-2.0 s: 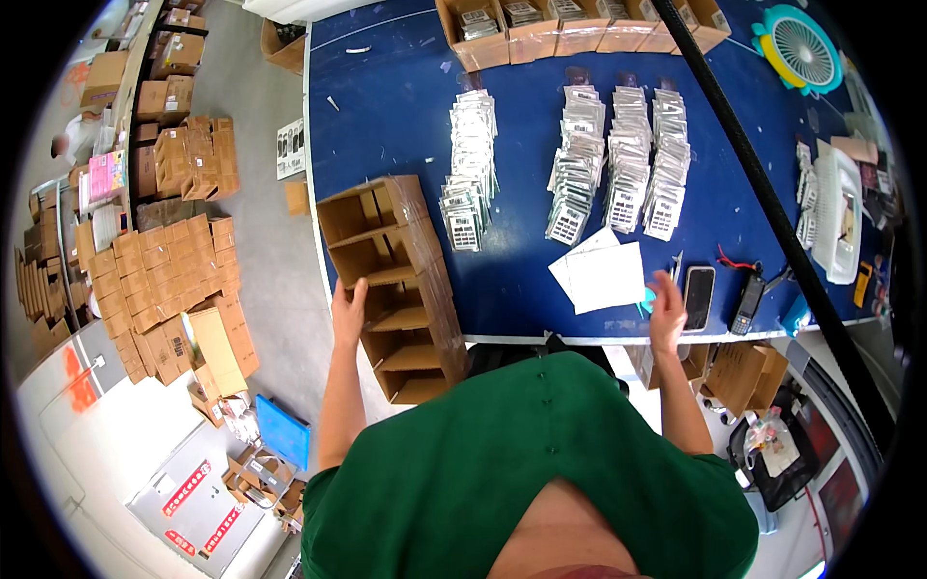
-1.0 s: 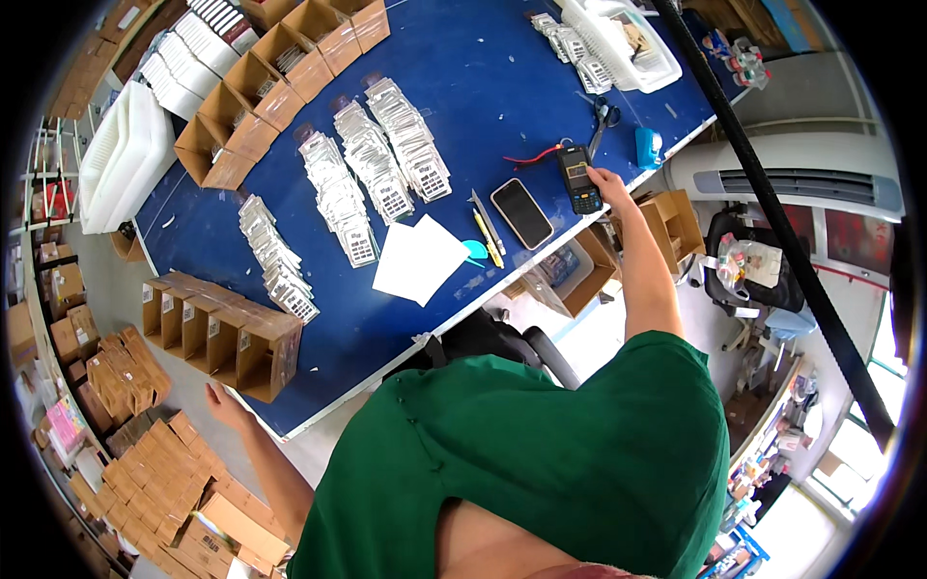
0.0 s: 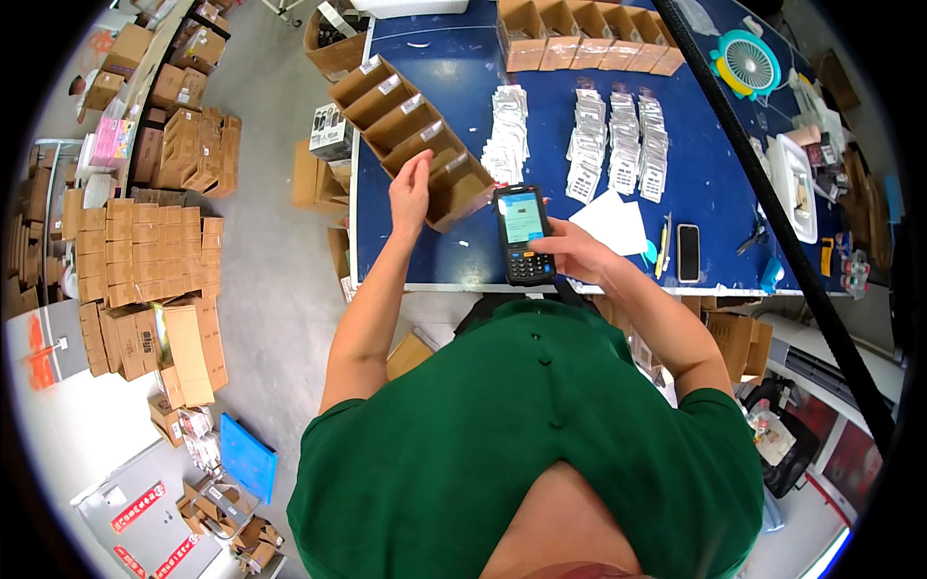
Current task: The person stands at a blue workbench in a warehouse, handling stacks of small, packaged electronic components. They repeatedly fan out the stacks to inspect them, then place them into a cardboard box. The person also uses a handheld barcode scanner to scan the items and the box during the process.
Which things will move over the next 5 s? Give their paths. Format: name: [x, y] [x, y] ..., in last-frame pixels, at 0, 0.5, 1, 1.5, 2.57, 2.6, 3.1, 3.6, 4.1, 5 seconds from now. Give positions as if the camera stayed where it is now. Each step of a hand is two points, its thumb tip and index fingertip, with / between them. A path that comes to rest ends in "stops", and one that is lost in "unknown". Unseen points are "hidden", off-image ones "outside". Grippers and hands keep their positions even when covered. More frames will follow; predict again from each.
black handheld barcode scanner: [524, 234] [480, 200] [507, 239] [542, 262] [709, 221] [708, 224] [719, 223] stops
stack of small plastic packets: [760, 159] [760, 159] [760, 159] [760, 159] [760, 159] [760, 159] [760, 159] [760, 159] [766, 176] [753, 176]
left hand: [423, 161]/[429, 153] [442, 132]/[471, 141] [443, 130]/[467, 139] [425, 184]/[424, 171] [516, 186]/[523, 179] [518, 189]/[524, 183] [519, 220]/[524, 216] [573, 170]/[576, 170] [696, 118]/[699, 120] [755, 182]/[754, 177]
right hand: [533, 250]/[516, 227] [485, 219]/[474, 208] [506, 250]/[500, 228] [541, 236]/[528, 232] [723, 207]/[704, 209] [722, 209]/[705, 212] [726, 251]/[721, 251] [749, 235]/[754, 231] [756, 206]/[772, 211] [745, 187]/[762, 186]

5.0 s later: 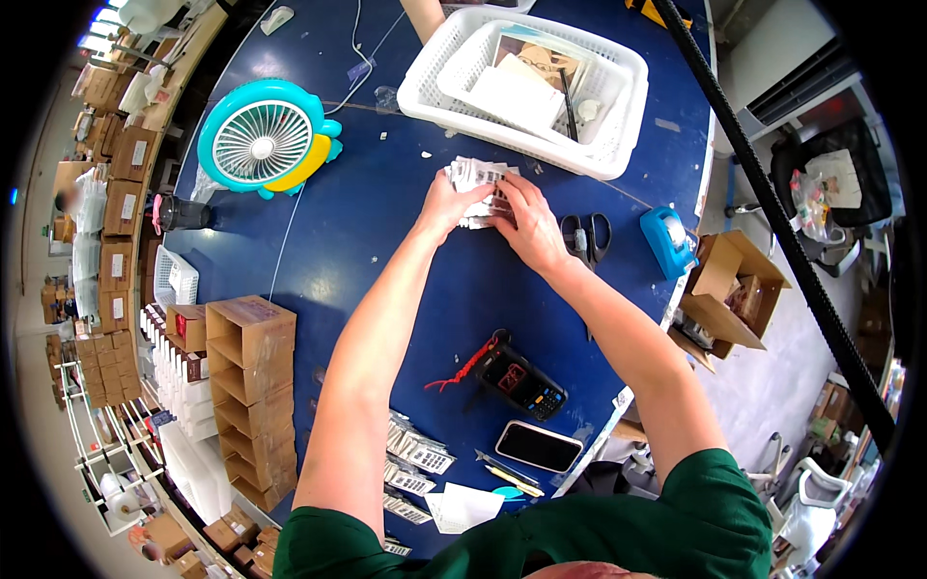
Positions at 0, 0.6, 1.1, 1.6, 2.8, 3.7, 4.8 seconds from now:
stack of small plastic packets: [479, 193] [361, 476] [412, 546] [414, 519] [427, 537] [439, 538] [437, 542]
left hand: [491, 188]/[485, 176] [375, 500]/[356, 458] [377, 561]/[372, 538] [402, 548]/[394, 532] [416, 564]/[405, 554] [431, 557]/[414, 551] [428, 559]/[411, 550]
right hand: [495, 225]/[500, 185] [383, 507]/[380, 469] [427, 550]/[415, 536] [433, 544]/[402, 526] [442, 552]/[422, 544] [453, 541]/[429, 548] [434, 554]/[418, 535]

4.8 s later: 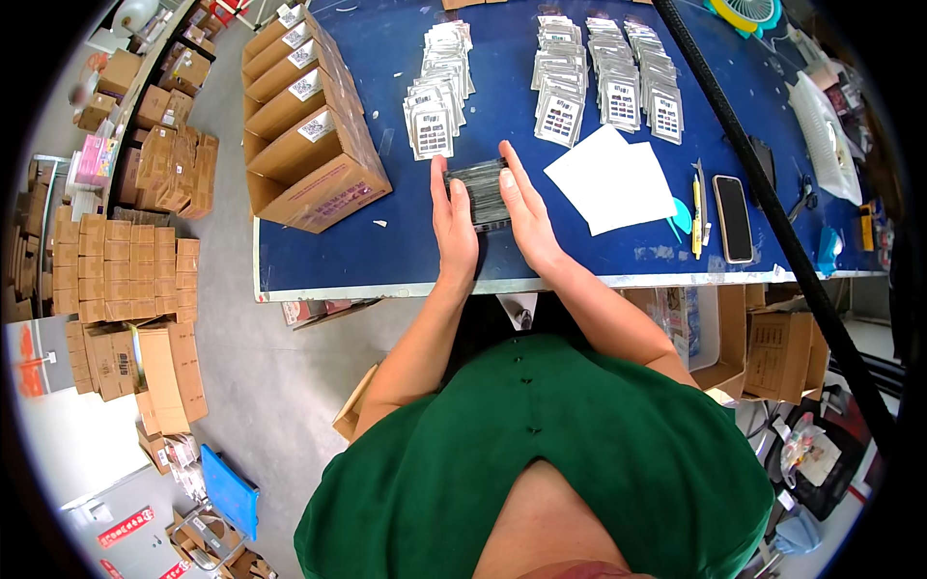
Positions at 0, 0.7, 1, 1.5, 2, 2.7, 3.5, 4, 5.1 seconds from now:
left hand: [459, 183]/[445, 157] [459, 192]/[446, 170] [461, 195]/[447, 172] [477, 202]/[443, 172] [481, 208]/[440, 175] [477, 207]/[443, 175] [469, 209]/[436, 177] [469, 209]/[436, 178] [461, 210]/[431, 180]
right hand: [503, 175]/[505, 147] [501, 191]/[510, 136] [477, 236]/[479, 167] [541, 242]/[540, 208] [530, 275]/[525, 243] [529, 277]/[527, 242] [538, 282]/[527, 251] [535, 279]/[526, 259] [530, 271]/[522, 245]

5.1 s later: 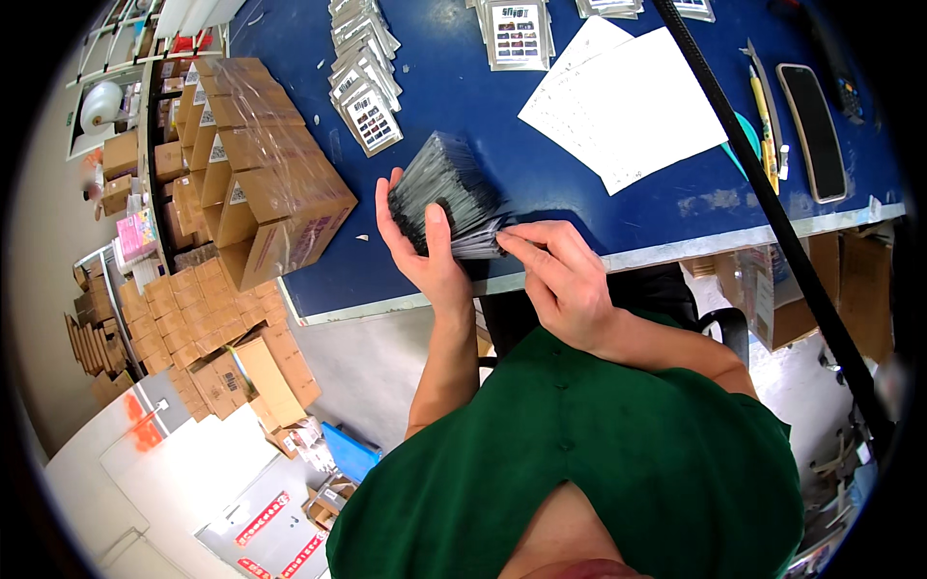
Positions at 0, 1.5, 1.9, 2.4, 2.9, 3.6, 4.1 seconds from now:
right hand: [537, 258]/[510, 236] [528, 265]/[508, 242] [524, 256]/[496, 210] [525, 253]/[506, 234] [523, 253]/[510, 247] [531, 235]/[498, 206] [529, 235]/[508, 235]

